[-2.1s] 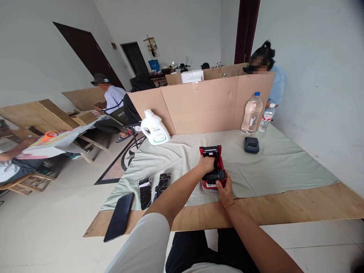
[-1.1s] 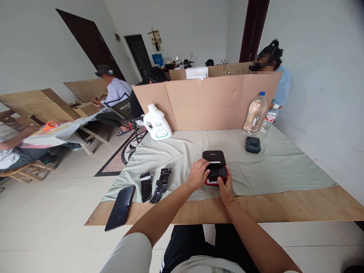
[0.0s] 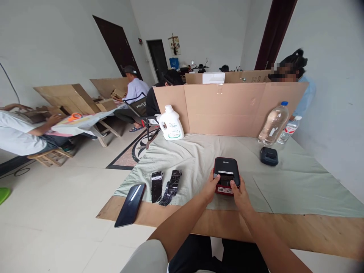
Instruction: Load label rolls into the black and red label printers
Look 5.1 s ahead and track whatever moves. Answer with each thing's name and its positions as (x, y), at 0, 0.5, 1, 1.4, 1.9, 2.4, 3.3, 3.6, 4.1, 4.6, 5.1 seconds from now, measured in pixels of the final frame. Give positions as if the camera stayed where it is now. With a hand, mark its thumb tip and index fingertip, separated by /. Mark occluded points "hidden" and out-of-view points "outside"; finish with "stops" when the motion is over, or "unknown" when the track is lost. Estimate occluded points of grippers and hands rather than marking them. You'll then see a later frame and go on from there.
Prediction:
red and black label printer: (226, 175) (191, 148) (184, 148) stops
small black label printer: (269, 156) (269, 156) (269, 156) (266, 152) (244, 163) (222, 179) stops
left hand: (218, 173)/(215, 167) (186, 147)/(186, 143) (180, 149)/(176, 146) (228, 190)/(230, 177) (228, 212)/(234, 200) (215, 185)/(216, 178) (216, 180)/(216, 173) (216, 179)/(216, 173) (216, 179)/(216, 174) (214, 175)/(217, 168) (225, 179)/(224, 177)
right hand: (232, 180)/(236, 172) (193, 148)/(196, 145) (200, 155)/(205, 147) (257, 154)/(273, 148) (240, 168)/(254, 158) (217, 186)/(229, 175) (225, 182)/(226, 175) (223, 182)/(230, 173) (227, 178)/(229, 172) (228, 178)/(229, 172) (233, 180)/(230, 175)

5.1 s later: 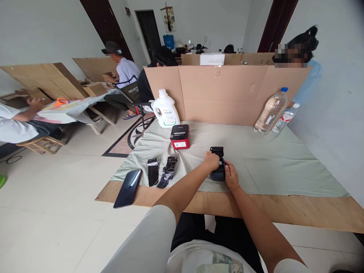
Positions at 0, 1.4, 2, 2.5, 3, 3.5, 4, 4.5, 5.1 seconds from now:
label roll with purplish-black strip: (165, 179) (165, 179) (152, 192) (207, 180) (219, 164) (218, 165) (218, 165) (218, 167) hidden
white label roll with short black strip: (220, 162) (175, 176) stops
left hand: (220, 165)/(218, 163) (169, 165)/(172, 161) (151, 187)/(155, 179) (206, 178)/(209, 170) (217, 163)/(218, 159) (217, 161)/(216, 158) (217, 162)/(217, 162) (210, 151)/(211, 147) (216, 173)/(216, 163)
right hand: (227, 166)/(224, 161) (226, 166)/(224, 162) (226, 166)/(224, 162) (220, 172)/(223, 163) (223, 173)/(219, 169) (224, 170)/(219, 166) (223, 171)/(219, 167) (221, 171)/(222, 169) (222, 171)/(221, 170)

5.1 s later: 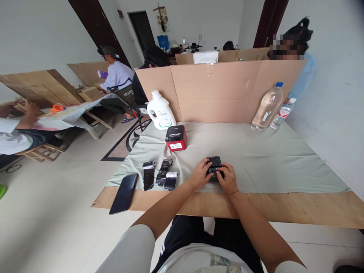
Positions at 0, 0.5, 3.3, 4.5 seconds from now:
red and black label printer: (176, 138) (176, 138) (219, 163) (218, 164)
small black label printer: (214, 168) (213, 167) (264, 142) (264, 142)
left hand: (212, 174)/(213, 164) (215, 181)/(214, 165) unknown
right hand: (219, 171)/(218, 170) (217, 172)/(216, 167) (231, 170)/(228, 164) (221, 170)/(233, 161)

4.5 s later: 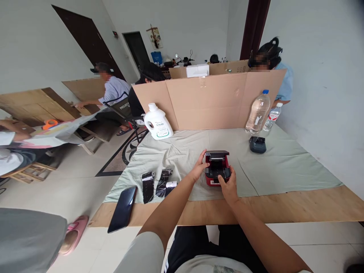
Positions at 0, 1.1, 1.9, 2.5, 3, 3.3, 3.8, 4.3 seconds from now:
label roll with long black strip: hidden (214, 167) (185, 180) stops
label roll with crinkled black strip: (164, 180) (164, 180) (162, 184) (213, 173) (215, 168) (216, 168) (216, 166) hidden
left hand: (208, 164)/(207, 150) (211, 165)/(213, 160) (160, 179)/(164, 173) (212, 168)/(214, 161) (216, 168)/(219, 165) (217, 167)/(218, 164) (201, 151)/(205, 149) (206, 165)/(210, 160)
right hand: (220, 175)/(231, 166) (228, 178)/(227, 168) (228, 178)/(227, 168) (215, 180)/(219, 166) (216, 177)/(215, 176) (220, 176)/(218, 179) (225, 179)/(219, 176) (224, 179)/(220, 177)

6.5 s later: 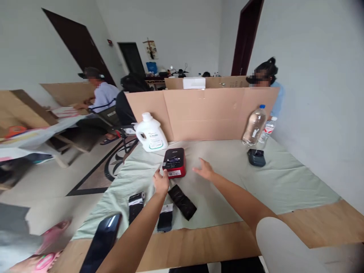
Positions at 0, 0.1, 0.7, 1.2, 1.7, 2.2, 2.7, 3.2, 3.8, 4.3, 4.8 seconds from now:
small black label printer: (257, 158) (257, 158) (251, 158) (221, 189) stops
left hand: (167, 169)/(164, 166) (174, 176)/(169, 171) (235, 245)/(236, 219) (211, 199)/(213, 188) (209, 194)/(213, 189) (211, 189)/(211, 189) (211, 191)/(211, 190) (213, 190)/(211, 190) (210, 186)/(211, 184) (220, 189)/(222, 186) unknown
right hand: (194, 168)/(200, 157) (215, 160)/(223, 151) (246, 162)/(263, 156) (217, 197)/(228, 184) (222, 199)/(223, 196) (223, 195)/(224, 193) (221, 196)/(227, 179) (221, 190)/(220, 178) (224, 176)/(221, 175) (232, 192)/(228, 187) (233, 192)/(229, 187)

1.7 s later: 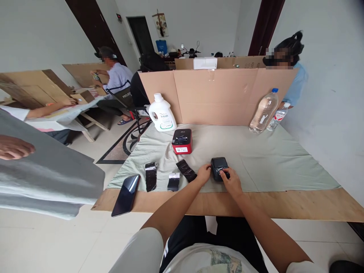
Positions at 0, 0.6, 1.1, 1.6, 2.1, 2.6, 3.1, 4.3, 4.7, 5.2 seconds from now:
label roll with black strip: (151, 176) (151, 176) (151, 176) (151, 176) (151, 176) (151, 176) (151, 176) (155, 176) (205, 171) (221, 168)
label roll with purplish-black strip: hidden hidden hidden hidden (220, 162) hidden hidden (162, 167) stops
left hand: (210, 169)/(214, 166) (212, 165)/(213, 166) (212, 167)/(212, 167) (214, 166)/(212, 166) (212, 163)/(213, 161) (220, 166)/(222, 164) unknown
right hand: (221, 173)/(223, 171) (222, 170)/(223, 169) (221, 171)/(227, 158) (221, 166)/(221, 157) (224, 155)/(222, 154) (230, 169)/(228, 165) (231, 169)/(229, 166) (229, 169)/(228, 166) (223, 174)/(216, 167) (224, 175)/(226, 168)

